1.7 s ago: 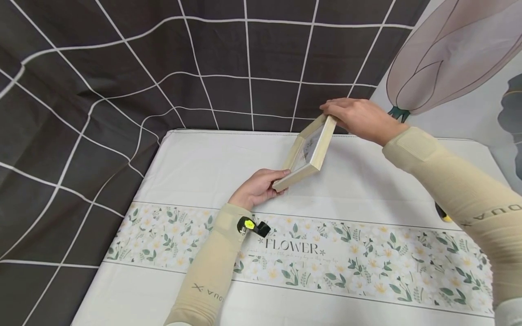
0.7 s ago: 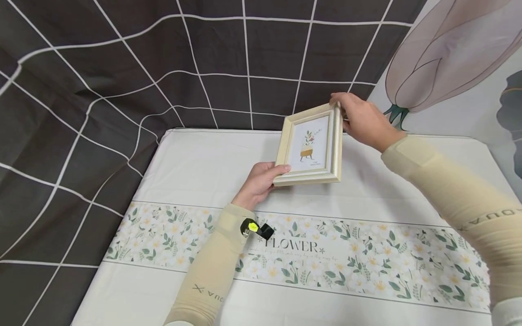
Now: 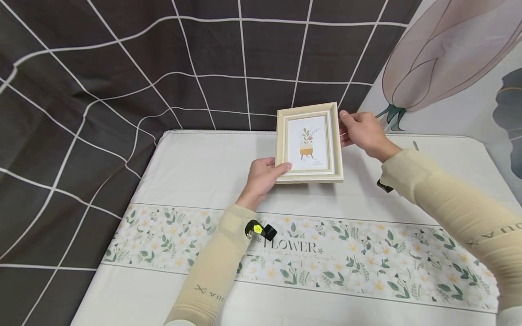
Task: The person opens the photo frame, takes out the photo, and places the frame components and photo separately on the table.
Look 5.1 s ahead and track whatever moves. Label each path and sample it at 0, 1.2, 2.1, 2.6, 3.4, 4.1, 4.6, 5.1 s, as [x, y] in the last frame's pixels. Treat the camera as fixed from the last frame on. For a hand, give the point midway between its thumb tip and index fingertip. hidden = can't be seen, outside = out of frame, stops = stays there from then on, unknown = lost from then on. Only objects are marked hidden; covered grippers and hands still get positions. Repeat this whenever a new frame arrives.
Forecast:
cream picture frame: [308, 143] [313, 153] [313, 161] [310, 163] stops
photo of a potted plant: [308, 143] [312, 152] [311, 160] [309, 162] [307, 162] stops
right hand: [342, 118] [336, 144] [335, 154] [332, 157] stops

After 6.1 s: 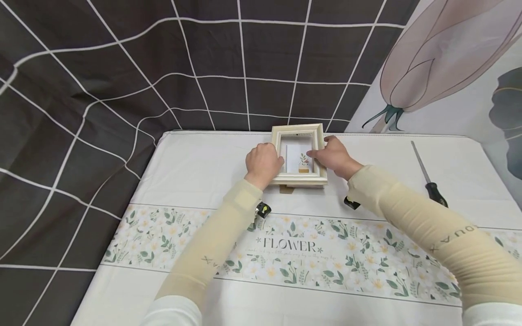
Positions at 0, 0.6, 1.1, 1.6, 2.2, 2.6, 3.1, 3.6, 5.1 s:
cream picture frame: [299, 155] [276, 148] [254, 150] [237, 157] [228, 159] [227, 161] stops
left hand: [280, 159] [259, 154] [236, 154] [220, 158] [211, 161] [210, 164] [206, 165] [208, 161] [304, 166]
right hand: [322, 145] [302, 146] [277, 154] [257, 165] [247, 168] [247, 172] [247, 174] [251, 168] [300, 172]

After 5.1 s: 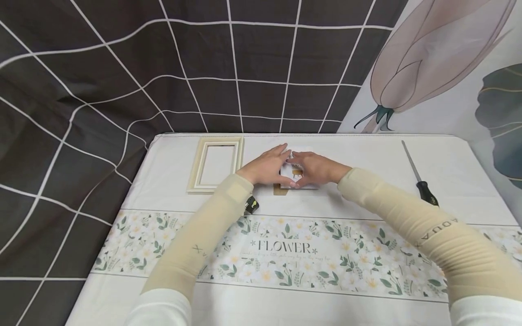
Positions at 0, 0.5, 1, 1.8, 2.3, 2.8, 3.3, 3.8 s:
photo of a potted plant: [297, 168] [297, 168] [299, 168] [309, 167] [316, 167] [317, 167] [321, 167] [325, 168]
clear glass pane: hidden hidden hidden [310, 167] [318, 167] [326, 167] [336, 167] [346, 168]
left hand: [297, 167] [296, 174] [295, 175] [293, 175] [293, 174] [293, 174] [293, 174] [312, 170]
right hand: [294, 173] [298, 177] [300, 177] [310, 177] [318, 177] [327, 177] [338, 178] [345, 179]

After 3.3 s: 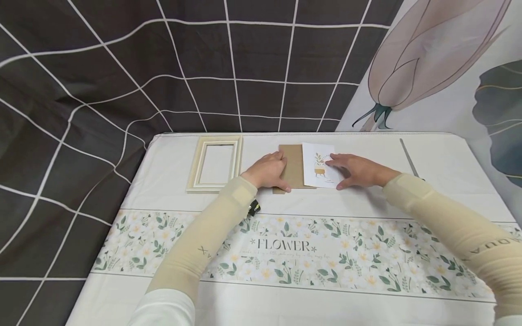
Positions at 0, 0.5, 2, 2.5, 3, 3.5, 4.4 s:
clear glass pane: [334, 166] [344, 166] [364, 166] [374, 165] [382, 164] stops
left hand: [292, 173] [311, 169] [326, 172] [326, 172] [326, 173] [325, 166] [301, 169]
right hand: [336, 176] [344, 177] [364, 177] [374, 177] [382, 176] [364, 171] [320, 169]

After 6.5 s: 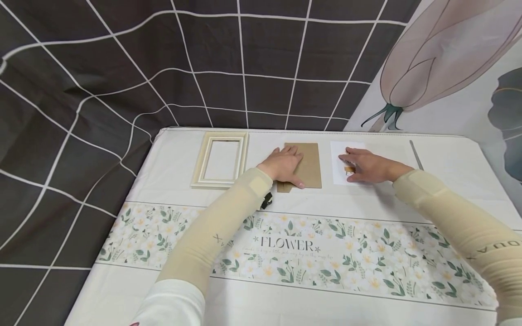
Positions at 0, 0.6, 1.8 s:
right hand: [347, 169] [316, 172] [311, 169]

